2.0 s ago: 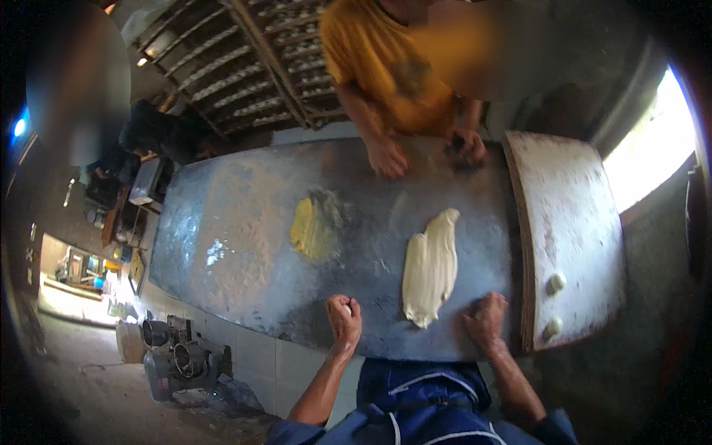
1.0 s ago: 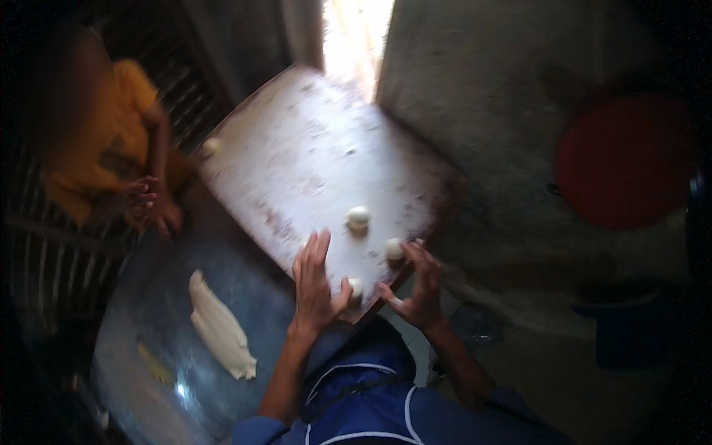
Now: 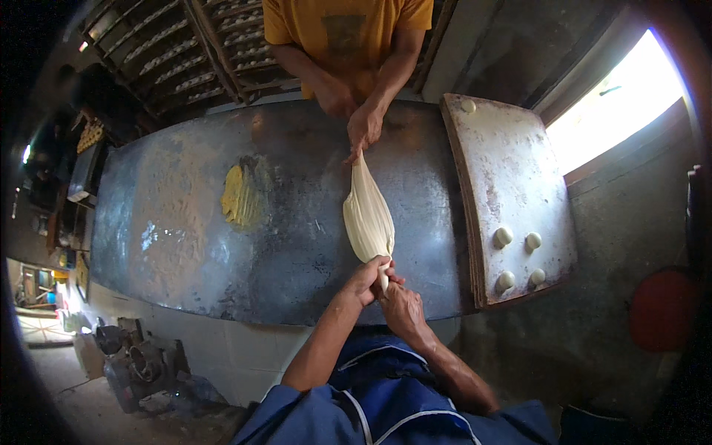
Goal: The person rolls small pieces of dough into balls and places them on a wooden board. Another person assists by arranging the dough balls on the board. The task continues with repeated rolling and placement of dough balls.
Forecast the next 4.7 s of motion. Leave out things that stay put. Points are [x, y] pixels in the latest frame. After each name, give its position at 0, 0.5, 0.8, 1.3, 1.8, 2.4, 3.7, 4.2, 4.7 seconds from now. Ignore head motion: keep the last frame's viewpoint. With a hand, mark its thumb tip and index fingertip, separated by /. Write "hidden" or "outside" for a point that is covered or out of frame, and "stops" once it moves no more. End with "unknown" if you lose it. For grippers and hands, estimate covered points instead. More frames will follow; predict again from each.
large piece of dough: [368, 217] [365, 225] [367, 233] stops
dough ball: hidden hidden [383, 326] [320, 288] [288, 272] [302, 295] [294, 295] [287, 260] [298, 297]
dough ball: hidden [322, 277] [346, 286] [387, 281] [423, 275] [415, 297] stops
left hand: [385, 256]/[392, 266] [364, 293]/[361, 285] [385, 335]/[385, 322] [333, 285]/[317, 272] [300, 268]/[290, 264] [307, 283]/[300, 280] [301, 288]/[293, 284] [301, 256]/[290, 257] [300, 281]/[293, 282]
right hand: [378, 298]/[384, 299] [320, 284]/[318, 251] [341, 294]/[336, 276] [376, 290]/[390, 277] [407, 277]/[423, 263] [403, 291]/[413, 277] [411, 313]/[411, 296] [403, 269]/[417, 258] [403, 295]/[416, 283]

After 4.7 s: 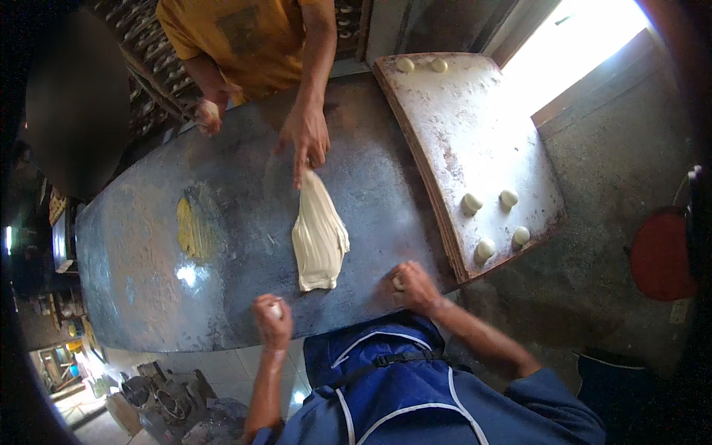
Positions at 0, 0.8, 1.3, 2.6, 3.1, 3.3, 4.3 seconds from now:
large piece of dough: [319, 236] [319, 236] [319, 236] [321, 164] [333, 195] [320, 196] [320, 196]
dough ball: [276, 310] [518, 182] [531, 186] stops
dough ball: [398, 283] [520, 245] [543, 223] stops
dough ball: hidden hidden hidden hidden hidden [364, 323] [293, 295]
dough ball: hidden hidden hidden [328, 378] [291, 251] [293, 264] hidden
left hand: [274, 295]/[267, 298] [507, 196]/[535, 169] [487, 271]/[491, 237] [313, 142]/[325, 155] [347, 279]/[346, 283] [364, 327]/[359, 322] [302, 286]/[292, 287]
right hand: [381, 282]/[391, 267] [518, 252]/[539, 235] [506, 248]/[495, 224] [322, 356]/[310, 345] [282, 260]/[277, 244] [296, 269]/[285, 249] [384, 283]/[394, 264]

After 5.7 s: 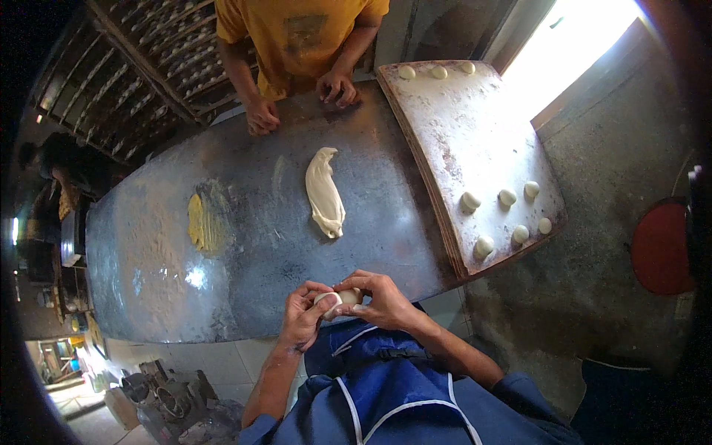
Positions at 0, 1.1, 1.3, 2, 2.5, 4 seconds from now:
dough ball: [327, 301] [302, 298] [285, 272] [292, 289] [548, 181] [558, 218]
dough ball: [349, 298] [392, 285] [410, 280] [497, 252] [554, 229] hidden
left hand: [332, 298]/[330, 291] [308, 284]/[300, 284] [295, 267]/[288, 265] [297, 299]/[309, 287] [546, 189]/[560, 159] [324, 205]/[320, 205]
right hand: [342, 305]/[341, 292] [379, 276]/[390, 259] [364, 259]/[379, 242] [395, 287]/[393, 275] [549, 237]/[572, 221] [355, 276]/[370, 257]

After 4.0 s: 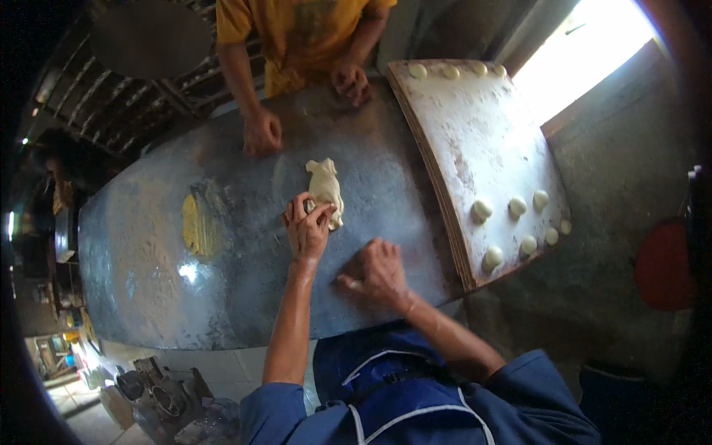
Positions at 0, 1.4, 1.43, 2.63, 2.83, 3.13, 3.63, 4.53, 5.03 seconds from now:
large piece of dough: [326, 191] [299, 200] [299, 200] [331, 193] [334, 188] [331, 210] [315, 210] [313, 258] [335, 221]
dough ball: hidden hidden hidden hidden hidden hidden hidden [307, 281] [329, 214]
dough ball: hidden hidden hidden hidden hidden hidden [338, 228] [377, 230] [407, 231]
left hand: [329, 209]/[324, 209] [284, 213]/[271, 202] [282, 212]/[269, 201] [334, 225]/[328, 219] [351, 233]/[335, 219] [345, 288]/[326, 265] [336, 204]/[348, 206] [321, 287]/[310, 294] [354, 205]/[334, 211]
right hand: [360, 284]/[376, 265] [407, 304]/[405, 296] [414, 301]/[411, 292] [360, 230]/[355, 246] [336, 209]/[325, 224] [335, 221]/[330, 236] [338, 239]/[347, 242] [276, 220]/[278, 216] [390, 225]/[375, 225]

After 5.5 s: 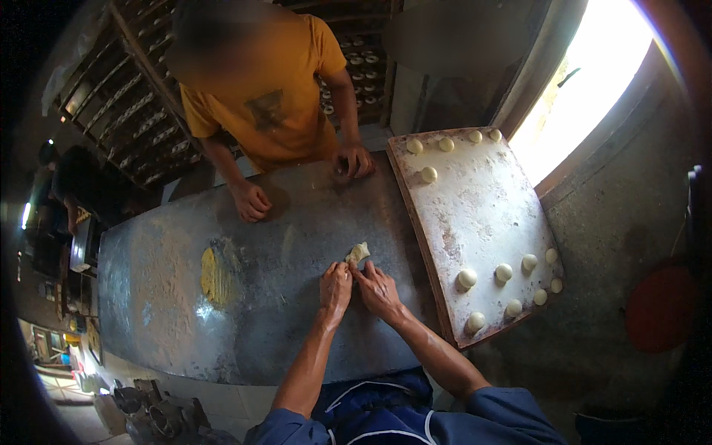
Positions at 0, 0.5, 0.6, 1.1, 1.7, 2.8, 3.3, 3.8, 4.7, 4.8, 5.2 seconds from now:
dough ball: [309, 318] [296, 343] [293, 347] [295, 341] [298, 334] [285, 338] [286, 337] [286, 336] [278, 354] [306, 356] [318, 366]
dough ball: [387, 312] [384, 321] [384, 323] [391, 320] [398, 318] [391, 335] [394, 330] [396, 325] [401, 339] stops
left hand: [354, 275]/[350, 271] [316, 355]/[310, 347] [303, 335]/[292, 328] [335, 324]/[322, 322] [313, 332]/[300, 329] [308, 335]/[300, 331] [328, 335]/[313, 334] [297, 329]/[290, 327] [291, 353]/[286, 345] [310, 355]/[305, 347] [324, 363]/[321, 355]
right hand: [363, 284]/[353, 259] [373, 333]/[367, 309] [385, 327]/[379, 304] [369, 319]/[380, 303] [381, 321]/[392, 308] [349, 307]/[347, 290] [355, 342]/[371, 333] [380, 334]/[389, 317] [384, 346]/[388, 331] [356, 360]/[355, 338] [363, 393]/[359, 392]

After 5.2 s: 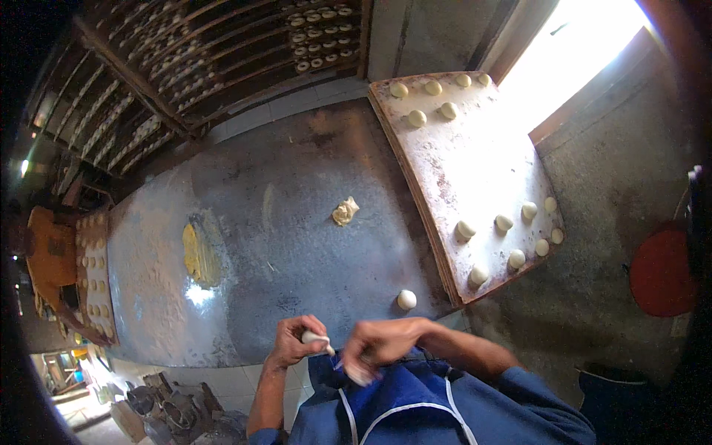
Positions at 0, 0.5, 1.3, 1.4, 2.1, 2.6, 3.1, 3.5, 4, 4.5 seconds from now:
large piece of dough: [345, 210] [345, 210] [345, 210] [345, 210] [345, 210] [345, 210] [345, 210] [332, 210] [333, 268] [374, 253]
dough ball: [315, 338] [281, 325] [268, 311] [288, 308] [306, 319] [438, 152] stops
dough ball: [406, 299] [405, 300] [392, 278] [368, 296] [419, 234] [454, 188] stops
left hand: [321, 335]/[317, 326] [288, 314]/[278, 315] [278, 301]/[271, 300] [292, 303]/[285, 303] [309, 321]/[317, 310] [424, 171]/[421, 126] [321, 285]/[301, 267] [293, 314]/[277, 298] [254, 350]/[240, 339] [271, 350]/[260, 339]
right hand: [368, 365]/[363, 364] [391, 301]/[394, 278] [374, 290]/[386, 271] [364, 302]/[375, 284] [403, 320]/[399, 305] [457, 205]/[478, 177] [464, 254]/[448, 219] [330, 225]/[327, 211] [328, 260]/[338, 245] [365, 256]/[372, 244]

